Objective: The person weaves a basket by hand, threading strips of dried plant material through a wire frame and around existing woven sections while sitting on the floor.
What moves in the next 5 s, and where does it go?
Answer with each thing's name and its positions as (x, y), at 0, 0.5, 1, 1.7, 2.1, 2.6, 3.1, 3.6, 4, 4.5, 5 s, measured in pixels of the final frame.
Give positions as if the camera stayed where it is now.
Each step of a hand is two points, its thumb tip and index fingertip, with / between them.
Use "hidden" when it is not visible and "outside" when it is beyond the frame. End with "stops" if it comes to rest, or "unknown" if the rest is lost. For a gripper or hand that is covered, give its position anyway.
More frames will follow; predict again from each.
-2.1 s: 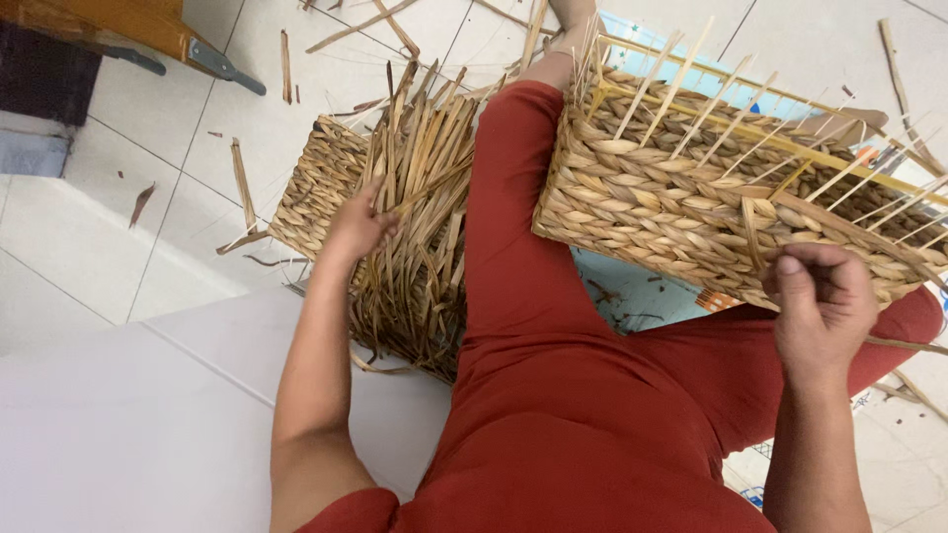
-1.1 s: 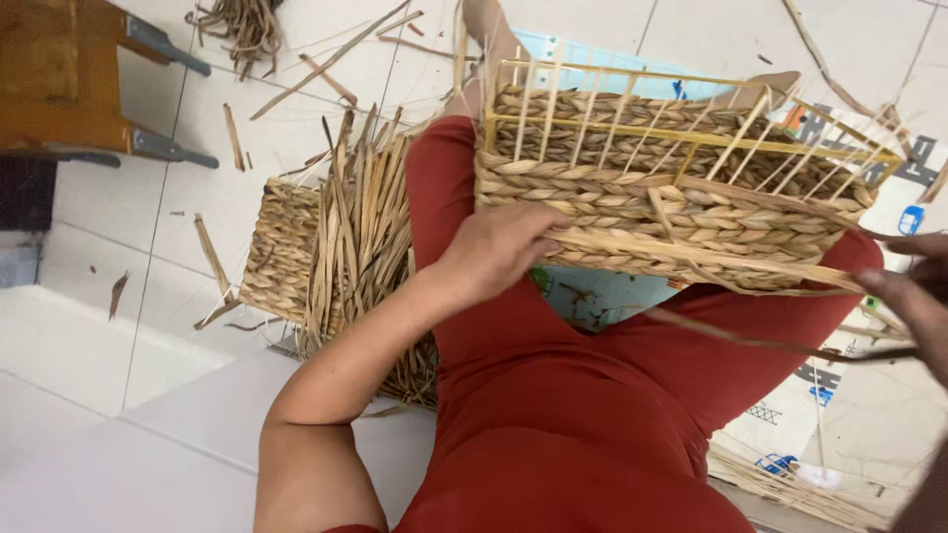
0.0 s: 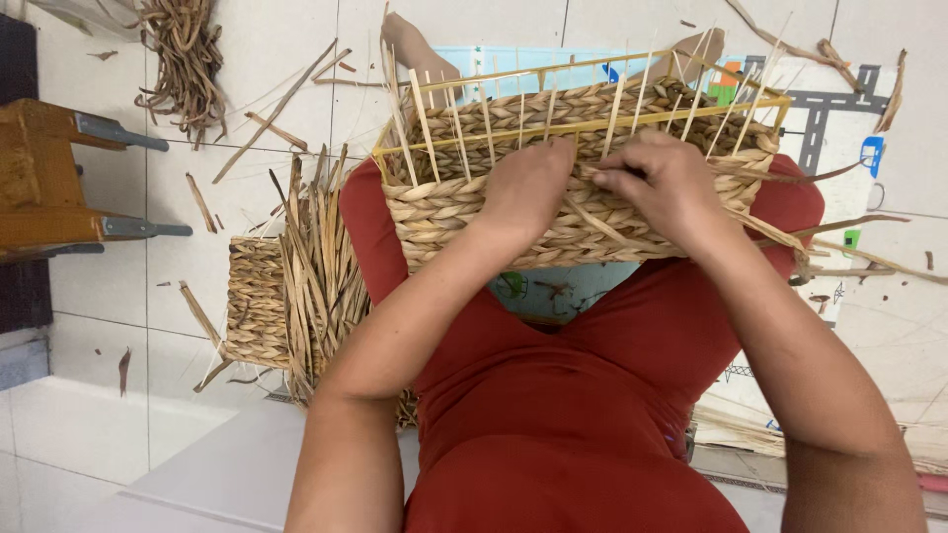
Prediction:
woven basket with yellow wire frame: (581, 166) (580, 170) (586, 171) (576, 174) (574, 174) (575, 176) (571, 177) (570, 172) (569, 173) (567, 174) (554, 179)
long dried plant strip: (744, 219) (747, 245) (762, 223) (663, 183) (699, 193) (680, 156) (688, 176) (777, 106) (752, 135) (721, 170) (691, 206)
left hand: (554, 168)/(555, 166) (550, 167)/(560, 166) (569, 174)/(575, 169) (598, 187)/(598, 175) (595, 172)/(588, 172) (594, 169)/(594, 172) (613, 179)/(615, 171) (619, 165)/(612, 167) (612, 166)/(611, 165) (619, 168)/(621, 168) (603, 171)/(586, 179)
right hand: (603, 178)/(610, 169) (589, 163)/(594, 157) (613, 188)/(624, 163) (686, 175)/(687, 170) (625, 167)/(611, 153) (681, 182)/(680, 162) (671, 243)/(682, 208) (647, 180)/(650, 166) (666, 161)/(641, 171) (741, 181)/(789, 156) (736, 226)/(751, 225)

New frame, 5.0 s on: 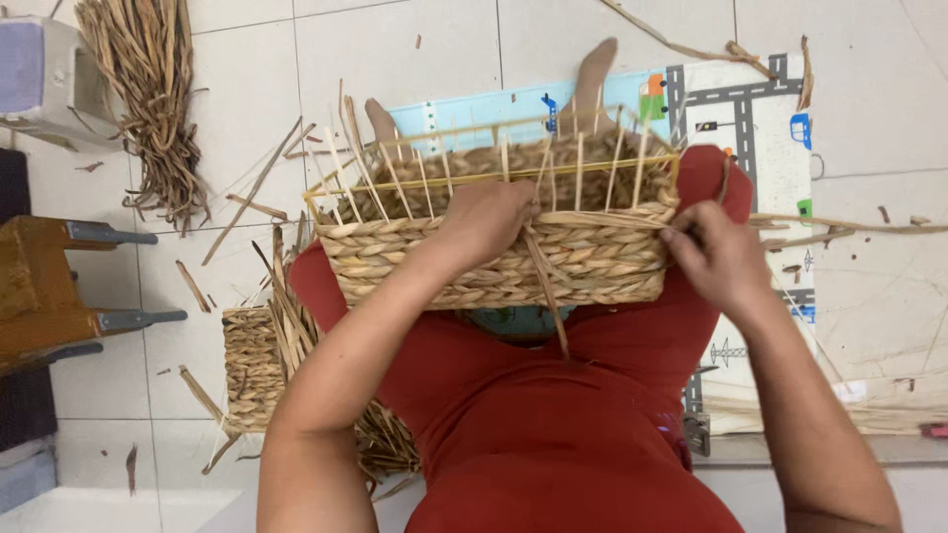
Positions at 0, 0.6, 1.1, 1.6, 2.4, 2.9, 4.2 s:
long dried plant strip: (622, 221) (684, 210) (580, 233) (629, 273) (604, 229) (671, 268) (837, 308)
left hand: (535, 205)/(522, 214) (546, 200)/(544, 193) (557, 206)/(554, 215) (561, 203)/(557, 200) (576, 197)/(579, 201) (582, 213)/(581, 207) (585, 192)/(579, 196)
right hand: (669, 231)/(683, 227) (721, 241)/(737, 229) (598, 221)/(591, 236) (576, 233)/(569, 222) (616, 234)/(627, 223) (623, 190)/(605, 169) (652, 229)/(660, 224)

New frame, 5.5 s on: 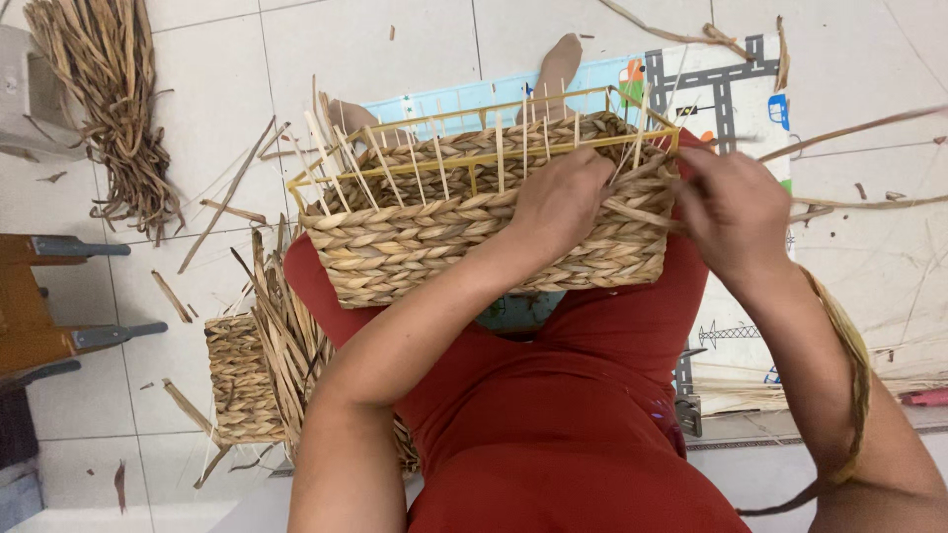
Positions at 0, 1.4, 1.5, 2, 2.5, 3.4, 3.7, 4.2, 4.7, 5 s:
long dried plant strip: (837, 318) (652, 236) (710, 164) (675, 193) (672, 179) (687, 198) (684, 205) (675, 203) (680, 209) (688, 214)
left hand: (600, 177)/(598, 189) (616, 164)/(618, 158) (618, 167)/(623, 156) (633, 169)/(628, 174) (653, 181)/(647, 179) (656, 156)/(649, 159) (646, 169)/(643, 164) (631, 169)/(637, 174) (640, 171)/(647, 168) (641, 169)/(652, 162)
right hand: (672, 180)/(683, 150) (639, 211)/(651, 179) (708, 186)/(749, 129) (686, 199)/(699, 198) (679, 176)/(697, 176) (676, 141)/(668, 139) (670, 147)/(661, 148) (690, 143)/(689, 122) (699, 136)/(704, 119) (774, 121)/(739, 133)

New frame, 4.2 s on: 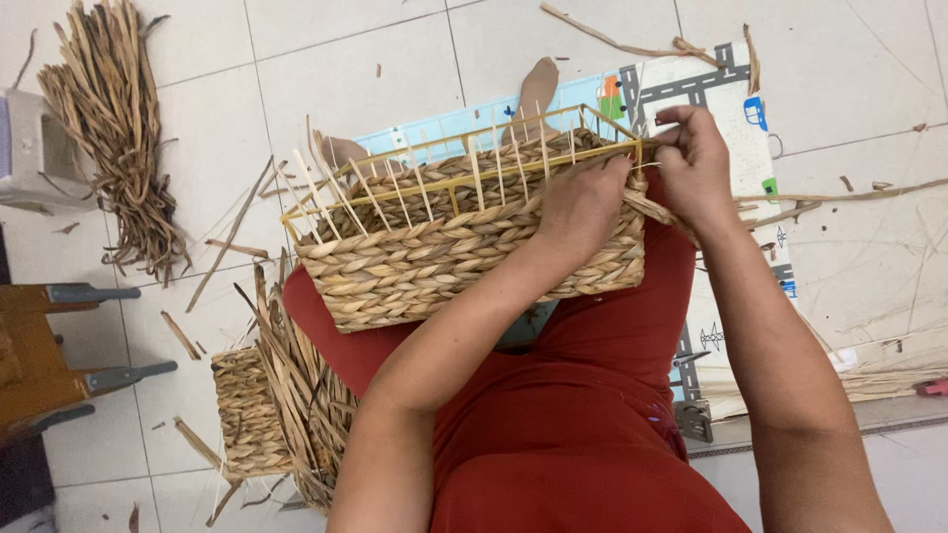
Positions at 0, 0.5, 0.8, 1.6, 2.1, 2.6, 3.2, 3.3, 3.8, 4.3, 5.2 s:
long dried plant strip: (655, 210) (659, 215) (666, 220) (687, 229) (690, 193) (649, 121) (574, 246) (564, 255) (569, 275) (601, 209) (521, 274)
left hand: (610, 180)/(616, 185) (617, 181)/(624, 179) (618, 180)/(627, 172) (639, 184)/(623, 180) (615, 185)/(619, 172) (622, 172)/(626, 162) (635, 165)/(645, 152) (634, 171)/(642, 163) (641, 182)/(644, 171) (560, 270)/(555, 260) (305, 219)/(296, 216)
right hand: (666, 152)/(663, 132) (673, 144)/(677, 128) (746, 125)/(714, 138) (613, 233)/(618, 214) (647, 206)/(661, 179) (643, 146)/(640, 145) (646, 151)/(632, 155) (644, 155)/(633, 159) (629, 160)/(630, 160) (640, 152)/(638, 165) (656, 148)/(649, 161)

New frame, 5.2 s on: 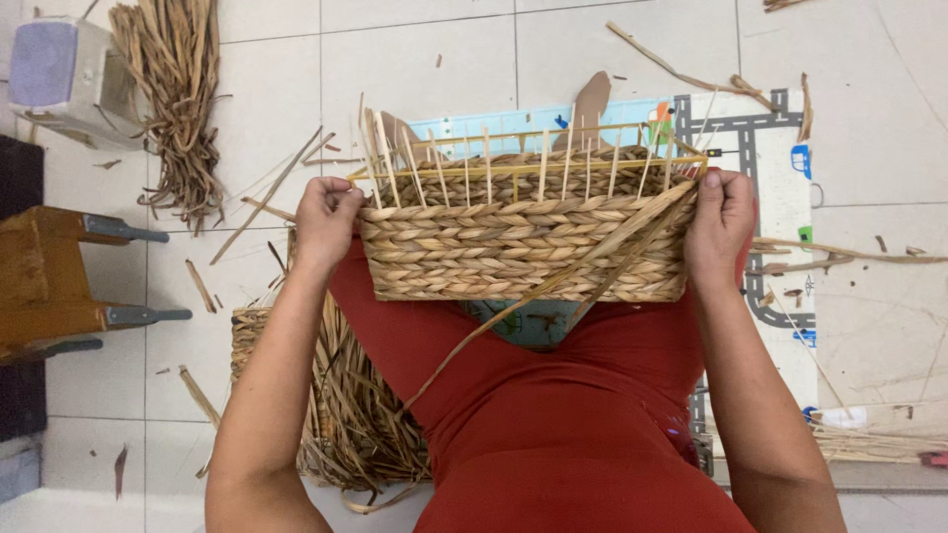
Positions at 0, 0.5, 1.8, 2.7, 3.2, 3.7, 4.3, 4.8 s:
woven basket with yellow wire frame: (527, 219) (478, 240) (547, 227) (560, 218) (570, 209) (567, 207) (562, 207) (536, 224)
long dried plant strip: (555, 278) (564, 303) hidden hidden hidden hidden hidden hidden
bunch of dried plant strips: (353, 388) (353, 388) (353, 388) (335, 353) (300, 344) (325, 347) (325, 344) (319, 363)
left hand: (354, 192)/(345, 188) (468, 257)/(451, 229) (489, 284)/(440, 260) (400, 336)/(357, 308) (310, 387)/(301, 378) (368, 393)/(317, 380) (356, 349)/(347, 344) (392, 339)/(391, 336)
right hand: (712, 175)/(701, 188) (677, 168)/(678, 151) (651, 203)/(650, 201) (641, 204)/(653, 186) (654, 204)/(667, 183) (660, 210)/(668, 180) (655, 211)/(664, 177) (517, 257)/(510, 247)

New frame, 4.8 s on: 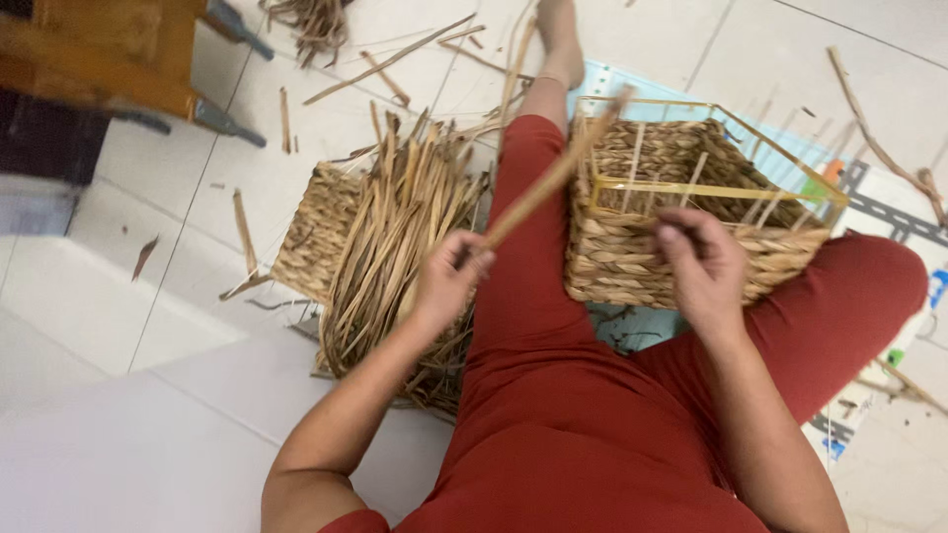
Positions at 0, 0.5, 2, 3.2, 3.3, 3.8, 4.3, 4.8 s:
woven basket with yellow wire frame: (693, 212) (693, 212) (693, 212) (681, 206) stops
long dried plant strip: (526, 200) (679, 230) (827, 324) (808, 313) (815, 319) (832, 256) (801, 230) (720, 293)
left hand: (486, 255)/(485, 251) (618, 262)/(622, 262) (623, 323)/(625, 312) (612, 218)/(615, 193) (632, 210)/(622, 187) (622, 205)/(623, 189) (581, 230)/(579, 225) (580, 220)/(566, 210)
right hand: (667, 231)/(664, 218) (707, 234)/(714, 237) (928, 349)/(943, 335) (667, 203)/(668, 183) (664, 205)/(663, 184) (664, 204)/(689, 193) (649, 201)/(660, 207) (646, 222)/(648, 216)

